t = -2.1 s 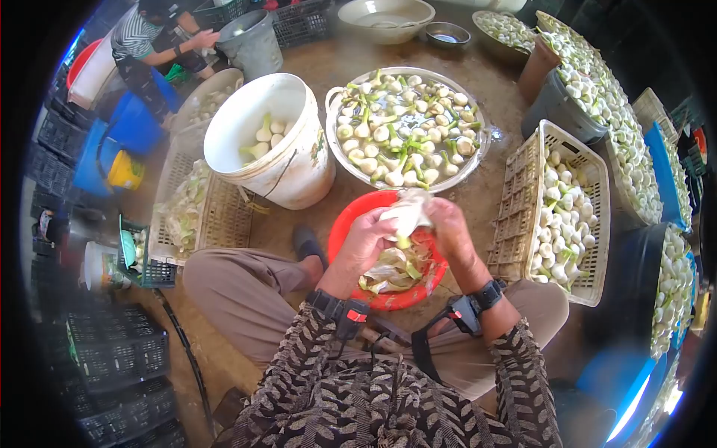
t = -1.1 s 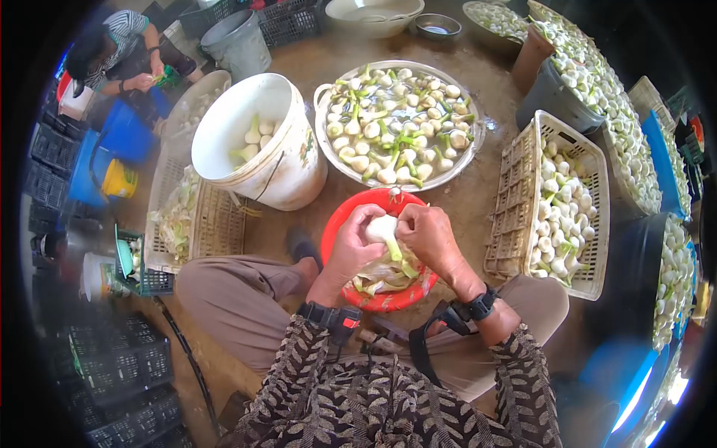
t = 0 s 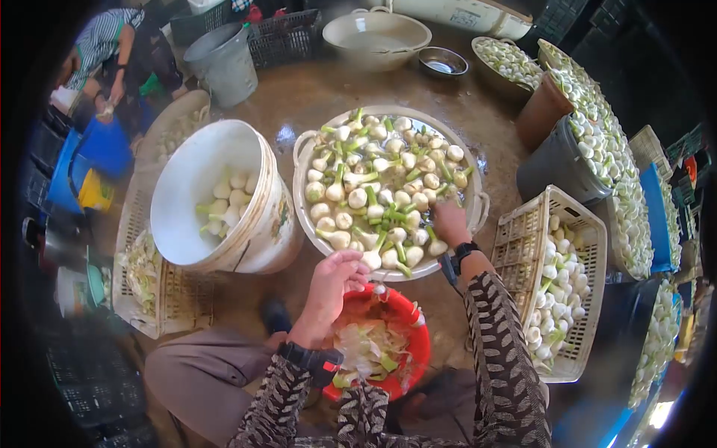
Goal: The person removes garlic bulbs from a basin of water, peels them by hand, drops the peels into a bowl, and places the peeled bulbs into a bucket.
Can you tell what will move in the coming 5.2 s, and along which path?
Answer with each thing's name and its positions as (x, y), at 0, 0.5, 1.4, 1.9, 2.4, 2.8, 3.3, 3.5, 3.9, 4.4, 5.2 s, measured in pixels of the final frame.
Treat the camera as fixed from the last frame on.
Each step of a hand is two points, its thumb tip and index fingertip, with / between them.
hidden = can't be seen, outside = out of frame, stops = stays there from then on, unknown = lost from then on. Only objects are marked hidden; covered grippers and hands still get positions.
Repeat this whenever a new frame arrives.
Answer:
garlic bulb with green stem: hidden (376, 297) (367, 337) (308, 361) (352, 365) (364, 364) (361, 358) (354, 359) (190, 206) hidden hidden
left hand: (354, 260)/(360, 253) (380, 300)/(375, 274) (375, 337)/(364, 321) (290, 350)/(324, 339) (345, 373)/(360, 350) (375, 379)/(381, 350) (366, 374)/(373, 339) (358, 365)/(369, 332) (184, 220)/(206, 207) (327, 255)/(331, 250) (340, 313)/(338, 287)
right hand: (435, 214)/(437, 206) (405, 291)/(396, 291) (389, 341)/(390, 341) (352, 376)/(342, 364) (378, 363)/(382, 365) (383, 359)/(386, 356) (399, 335)/(397, 340) (406, 323)/(401, 327) (380, 294)/(380, 286) (405, 191)/(407, 182) (369, 307)/(368, 291)

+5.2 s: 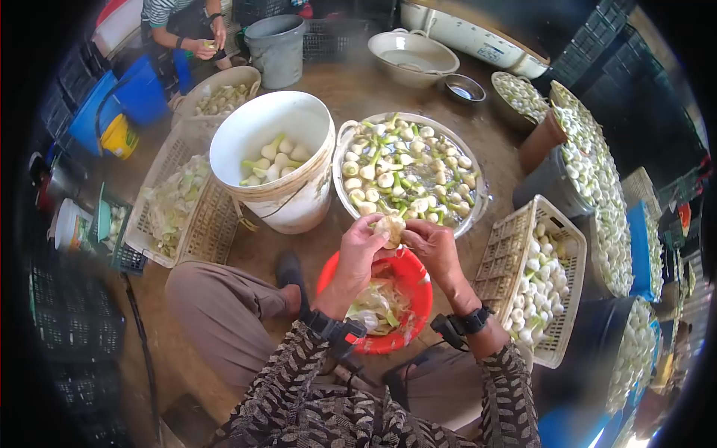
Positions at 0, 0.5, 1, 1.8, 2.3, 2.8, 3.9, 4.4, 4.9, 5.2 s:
garlic bulb with green stem: (388, 231) (399, 261) (365, 269) (374, 272) (386, 267) (378, 267) (379, 223) (535, 251) hidden hidden
left hand: (386, 229)/(386, 214) (402, 266)/(394, 247) (352, 256)/(371, 249) (380, 269)/(382, 252) (385, 273)/(389, 253) (384, 271)/(384, 251) (377, 203)/(385, 209) (460, 249)/(460, 244) (368, 209)/(369, 206) (361, 207)/(362, 205)
right hand: (407, 229)/(406, 221) (418, 260)/(421, 266) (404, 263)/(402, 254) (394, 276)/(394, 272) (398, 264)/(391, 263) (398, 262)/(388, 255) (422, 229)/(424, 234) (433, 232)/(430, 232) (380, 167)/(382, 152) (351, 167)/(349, 161)

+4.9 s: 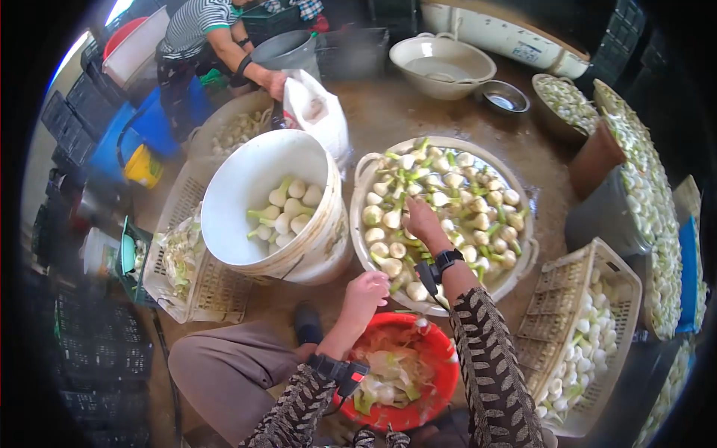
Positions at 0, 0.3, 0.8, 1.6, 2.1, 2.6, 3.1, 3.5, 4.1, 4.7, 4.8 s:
garlic bulb with green stem: hidden (372, 216) (404, 298) (412, 373) (366, 389) (395, 397) (401, 376) (328, 307) hidden hidden hidden
left hand: (384, 282)/(386, 275) (377, 275)/(380, 271) (387, 284)/(404, 282) (417, 379)/(408, 356) (354, 386)/(378, 366) (385, 414)/(407, 378) (406, 389)/(411, 360) (318, 317)/(339, 302) (395, 287)/(399, 279) (409, 288)/(412, 283) (416, 281)/(420, 280)
right hand: (406, 215)/(409, 195) (371, 214)/(368, 206) (433, 294)/(432, 281) (437, 382)/(441, 383) (406, 396)/(404, 381) (418, 382)/(418, 378) (425, 370)/(422, 369) (414, 380)/(413, 372) (446, 253)/(449, 240) (500, 236)/(504, 235) (493, 239)/(498, 238)

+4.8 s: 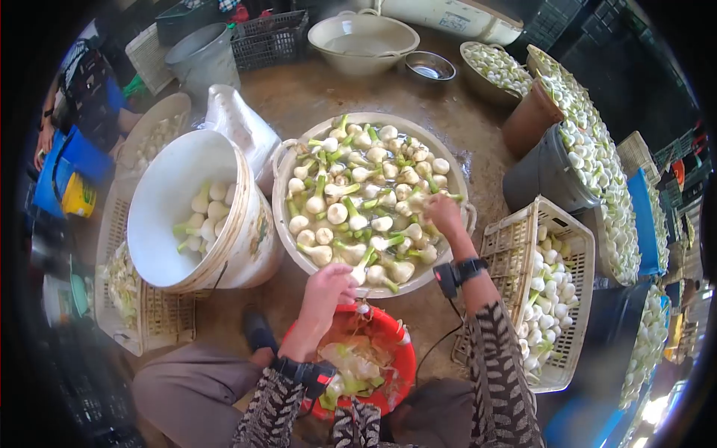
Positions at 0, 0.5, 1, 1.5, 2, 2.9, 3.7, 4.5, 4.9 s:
garlic bulb with green stem: (420, 203) (353, 344) (355, 390) (365, 385) (367, 394) (356, 402) (357, 394) (336, 377) (242, 293)
left hand: (347, 269)/(351, 266) (359, 335)/(364, 339) (357, 392)/(368, 382) (363, 386)/(366, 371) (356, 405)/(365, 388) (359, 414)/(362, 384) (362, 410)/(362, 377) (316, 347)/(344, 348) (215, 275)/(240, 268)
right hand: (426, 210)/(431, 208) (367, 354)/(378, 354) (375, 399)/(378, 396) (379, 393)/(376, 387) (378, 390)/(368, 385) (381, 393)/(384, 395) (382, 386)/(383, 388) (361, 393)/(361, 391) (358, 388)/(364, 385)

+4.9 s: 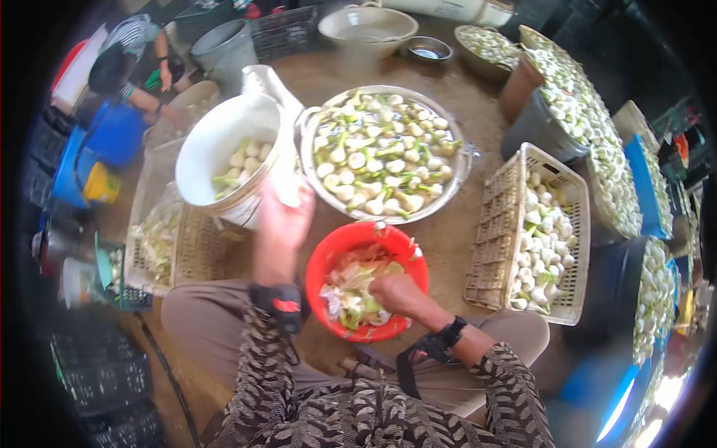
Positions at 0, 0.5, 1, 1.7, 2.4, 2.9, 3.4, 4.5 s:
garlic bulb with green stem: hidden hidden hidden (365, 168) (376, 238) (360, 258) (367, 267) (374, 255)
left hand: (269, 173)/(288, 167) (346, 181)/(351, 177) (350, 186)/(353, 184) (350, 161)/(365, 166) (382, 244)/(373, 218) (352, 261)/(357, 235) (377, 275)/(382, 258) (360, 251)/(380, 234)
right hand: (377, 291)/(382, 289) (419, 162)/(425, 150) (389, 116)/(390, 115) (382, 171)/(378, 165) (398, 242)/(399, 240) (411, 244)/(413, 243) (381, 269)/(380, 266) (425, 238)/(423, 237)

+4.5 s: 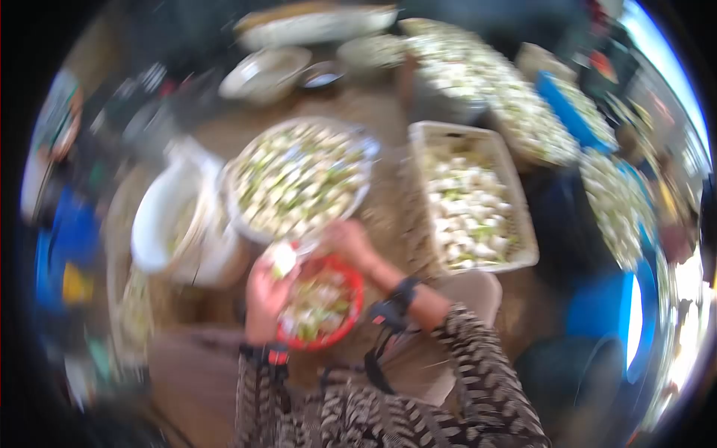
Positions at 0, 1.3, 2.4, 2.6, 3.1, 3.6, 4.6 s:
garlic bulb with green stem: (281, 259) (289, 255) (297, 262) (303, 264) (284, 257) hidden hidden
left hand: (268, 258)/(282, 241) (283, 265)/(279, 241) (297, 270)/(295, 251) (297, 272)/(298, 268) (282, 259)/(291, 254) (205, 207)/(209, 203) (287, 230)/(282, 222)
right hand: (320, 232)/(321, 232) (311, 247)/(310, 245) (304, 242)/(303, 248) (311, 240)/(308, 248) (292, 241)/(289, 244) (251, 204)/(244, 201) (301, 231)/(306, 231)

